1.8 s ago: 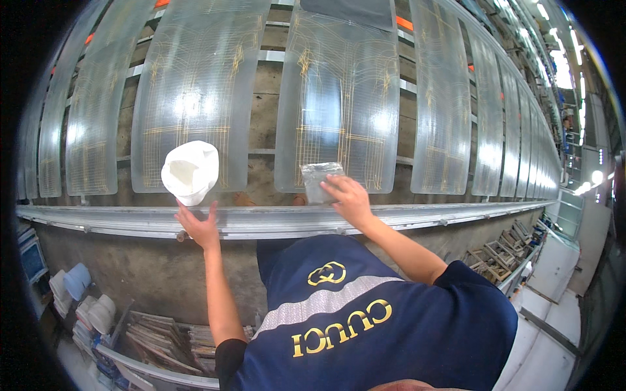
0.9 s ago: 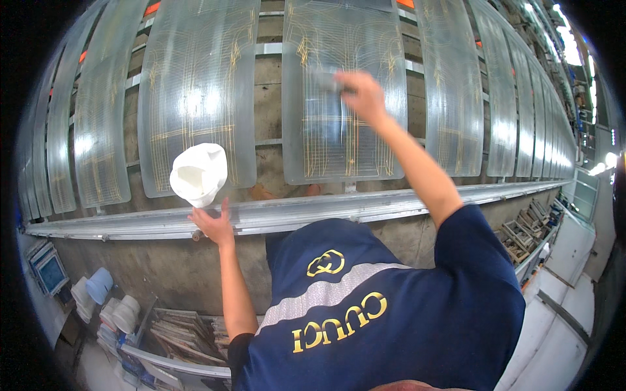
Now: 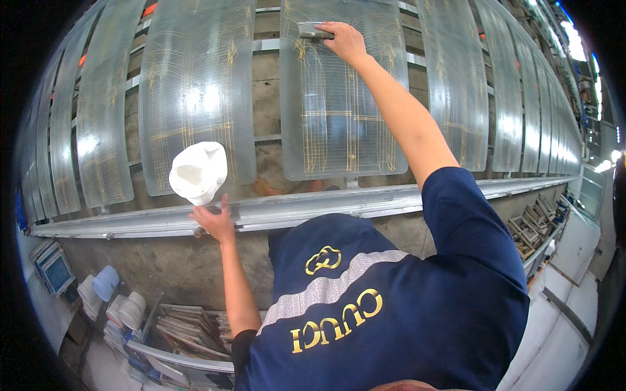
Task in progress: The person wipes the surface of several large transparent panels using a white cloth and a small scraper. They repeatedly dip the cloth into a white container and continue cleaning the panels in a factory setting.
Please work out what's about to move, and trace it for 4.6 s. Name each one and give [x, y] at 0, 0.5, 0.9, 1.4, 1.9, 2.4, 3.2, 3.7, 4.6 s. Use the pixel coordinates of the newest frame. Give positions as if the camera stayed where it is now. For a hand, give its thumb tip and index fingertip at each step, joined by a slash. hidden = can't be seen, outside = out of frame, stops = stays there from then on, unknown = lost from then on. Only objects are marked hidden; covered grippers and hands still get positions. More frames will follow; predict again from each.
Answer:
white plastic jug: [199, 173] [199, 173] [199, 173] [199, 173] [199, 173] [199, 173] [171, 176] [92, 193] [96, 200]
flat gray scraper: [315, 31] [324, 166] [343, 54] [353, 102] [369, 147] [390, 62] [251, 79] [219, 138] [215, 185]
left hand: [226, 198]/[198, 201] [226, 201]/[198, 203] [225, 197]/[198, 199] [225, 200]/[200, 201] [224, 200]/[199, 203] [216, 191]/[196, 190] [175, 186]/[168, 183] [107, 203]/[103, 202] [114, 208]/[111, 210]
right hand: [326, 47]/[316, 32] [350, 170]/[331, 159] [359, 71]/[348, 54] [376, 117]/[364, 99] [388, 160]/[375, 145] [396, 75]/[393, 58] [264, 83]/[260, 69] [238, 149]/[218, 136] [235, 196]/[215, 180]

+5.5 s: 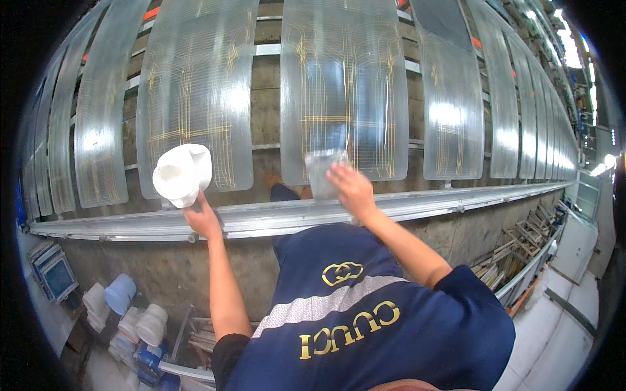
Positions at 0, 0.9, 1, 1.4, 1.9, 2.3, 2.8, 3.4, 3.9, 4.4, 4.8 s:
flat gray scraper: [327, 173] [343, 168] [343, 175] [315, 48] [334, 167] [385, 59] [376, 136] [357, 146] [328, 29] [338, 167] [344, 137]
left hand: [201, 191]/[187, 195] [208, 192]/[192, 196] [206, 193]/[190, 196] [201, 184]/[184, 187] [196, 193]/[184, 196] [198, 187]/[184, 190] [196, 192]/[182, 196] [198, 194]/[186, 198] [200, 188]/[188, 191] [200, 189]/[185, 192] [191, 176]/[172, 179]
right hand: [344, 188]/[330, 171] [355, 182]/[344, 167] [356, 181]/[347, 170] [327, 58]/[319, 44] [359, 172]/[343, 156] [397, 78]/[391, 61] [390, 148]/[384, 129] [376, 159]/[365, 143] [336, 41]/[330, 29] [357, 177]/[345, 161] [356, 146]/[352, 141]

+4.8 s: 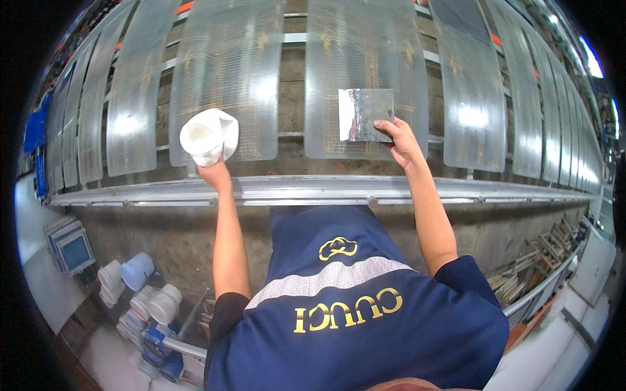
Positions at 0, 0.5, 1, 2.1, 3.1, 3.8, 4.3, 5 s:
white plastic jug: [208, 137] [142, 140] [132, 147] [134, 149] [136, 147] [137, 148] [136, 153] [137, 153]
flat gray scraper: [366, 115] [253, 44] [241, 137] [258, 47] [237, 42] [212, 52] [204, 105] [200, 135]
left hand: [221, 147]/[203, 149] [142, 157]/[137, 153] [136, 156]/[133, 157] [138, 155]/[133, 158] [139, 154]/[134, 156] [140, 153]/[135, 154] [139, 159]/[135, 160] [140, 159]/[136, 161]
right hand: [377, 123]/[374, 120] [260, 52]/[261, 42] [256, 147]/[245, 127] [267, 56]/[263, 44] [248, 53]/[242, 42] [222, 61]/[217, 51] [214, 109]/[204, 97] [215, 142]/[200, 126]

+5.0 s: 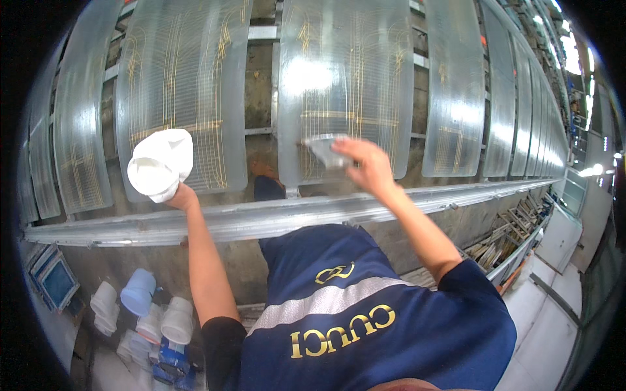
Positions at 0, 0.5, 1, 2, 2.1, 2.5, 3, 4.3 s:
flat gray scraper: [328, 151] [338, 132] [353, 33] [365, 83] [362, 142] [333, 75] [323, 186] [339, 95]
right hand: [351, 161]/[336, 141] [359, 148]/[345, 130] [370, 47]/[359, 30] [384, 103]/[373, 84] [381, 160]/[369, 143] [355, 91]/[345, 70] [343, 195]/[326, 178] [360, 115]/[349, 95]

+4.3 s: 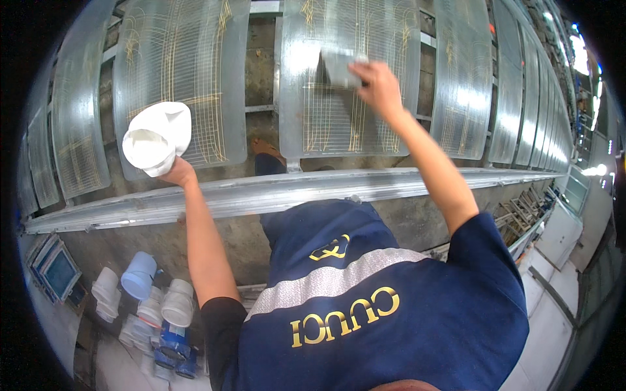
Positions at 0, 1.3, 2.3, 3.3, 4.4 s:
white plastic jug: [156, 138] [153, 140] [150, 140] [143, 124] [68, 178]
flat gray scraper: [343, 69] [378, 93] [406, 11] [365, 140] [206, 32]
left hand: [166, 146]/[153, 151] [165, 149]/[151, 156] [161, 153]/[152, 155] [147, 134]/[137, 131] [87, 197]/[76, 199]
right hand: [365, 91]/[353, 69] [395, 110]/[387, 89] [408, 24]/[406, 10] [373, 157]/[373, 149] [220, 48]/[210, 27]

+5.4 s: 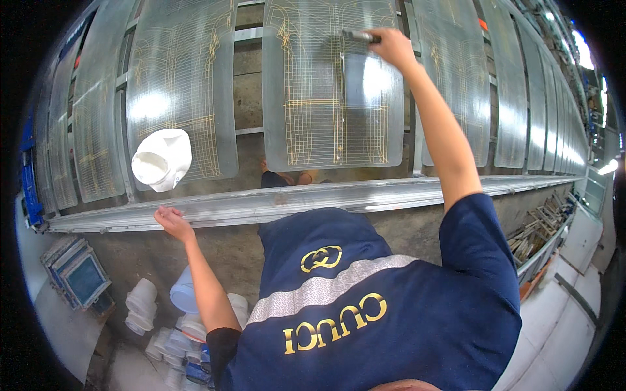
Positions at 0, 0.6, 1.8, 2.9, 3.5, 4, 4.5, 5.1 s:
flat gray scraper: [360, 37] [361, 144] [309, 61] [306, 98] [319, 183] [331, 35] [347, 79] [364, 172]
left hand: [163, 205]/[166, 207] [163, 202]/[164, 204] [172, 195]/[173, 200] [172, 198]/[172, 204] [173, 194]/[173, 202] [169, 192]/[170, 200] [169, 199]/[169, 206] [168, 194]/[165, 197]
right hand: [372, 49]/[364, 35] [377, 154]/[366, 135] [322, 79]/[311, 65] [325, 107]/[312, 88] [335, 193]/[318, 176] [345, 49]/[335, 36] [364, 90]/[355, 70] [382, 178]/[368, 164]

